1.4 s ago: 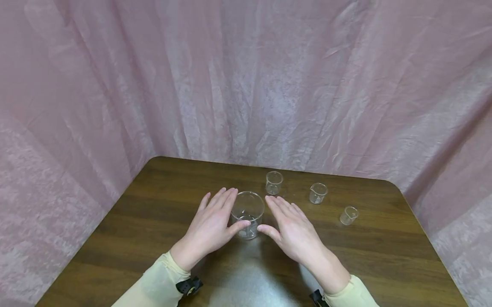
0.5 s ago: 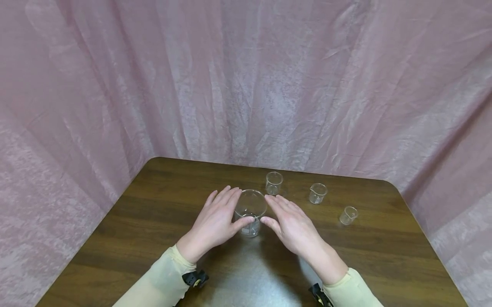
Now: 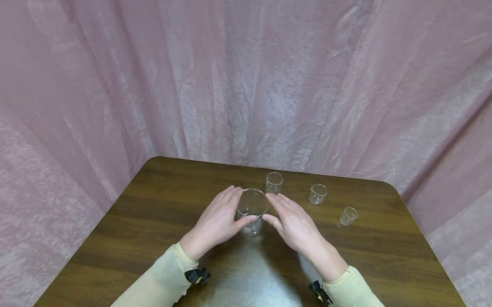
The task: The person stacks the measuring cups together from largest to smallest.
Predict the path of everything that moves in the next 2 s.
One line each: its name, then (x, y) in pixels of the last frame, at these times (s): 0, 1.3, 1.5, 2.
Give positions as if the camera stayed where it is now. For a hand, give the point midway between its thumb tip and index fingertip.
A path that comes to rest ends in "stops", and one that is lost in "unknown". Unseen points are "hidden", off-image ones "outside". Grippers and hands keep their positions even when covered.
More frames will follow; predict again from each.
large glass beaker: (252, 211) (255, 216) (256, 218) (257, 220)
left hand: (247, 203) (251, 208) (252, 210) (254, 213)
right hand: (263, 206) (275, 193) (275, 188) (274, 183)

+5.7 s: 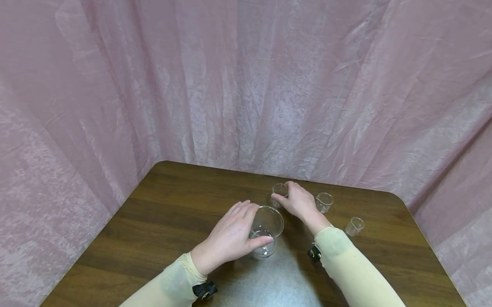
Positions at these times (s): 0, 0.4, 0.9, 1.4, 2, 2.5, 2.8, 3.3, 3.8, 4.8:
medium glass beaker: (280, 195) (280, 196) (281, 198) (284, 199) (285, 198) (287, 199) (287, 199) (289, 200) (289, 200) (281, 206)
right hand: (277, 190) (277, 191) (278, 192) (279, 193) (281, 194) (283, 195) (283, 196) (286, 196) (284, 198) (277, 203)

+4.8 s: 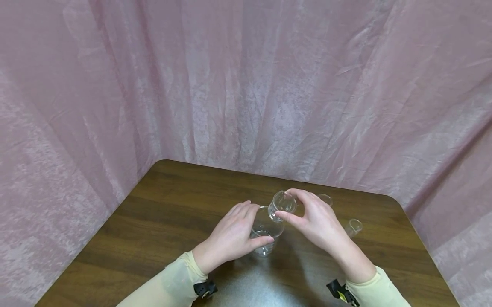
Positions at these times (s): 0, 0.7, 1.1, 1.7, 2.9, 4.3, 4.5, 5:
medium glass beaker: (282, 206) (278, 212) (275, 216) (274, 221) (271, 226) (268, 229) stops
right hand: (279, 203) (275, 208) (273, 211) (270, 216) (267, 221) (265, 225) stops

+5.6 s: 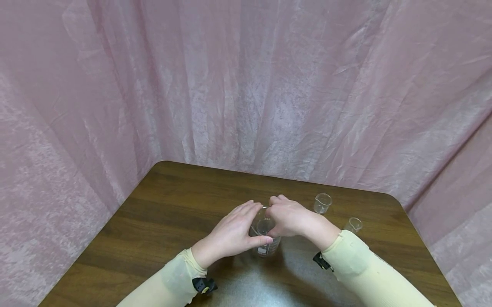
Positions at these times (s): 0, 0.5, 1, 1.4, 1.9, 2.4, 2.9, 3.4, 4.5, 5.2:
right hand: (268, 229) (268, 230) (269, 232) (268, 231) (268, 229) (272, 220) (283, 207) (293, 203) (308, 202) (315, 200)

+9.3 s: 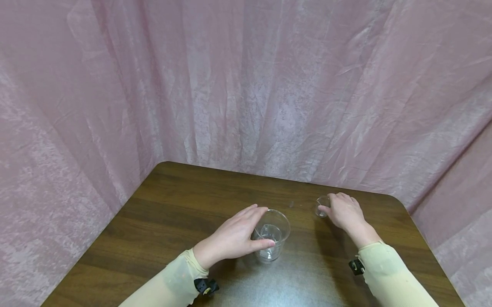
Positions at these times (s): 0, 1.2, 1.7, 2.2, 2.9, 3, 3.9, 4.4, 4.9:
right hand: (321, 203) (321, 205) (321, 205) (320, 204) (317, 204) (317, 204) (316, 206) (314, 206) (311, 206)

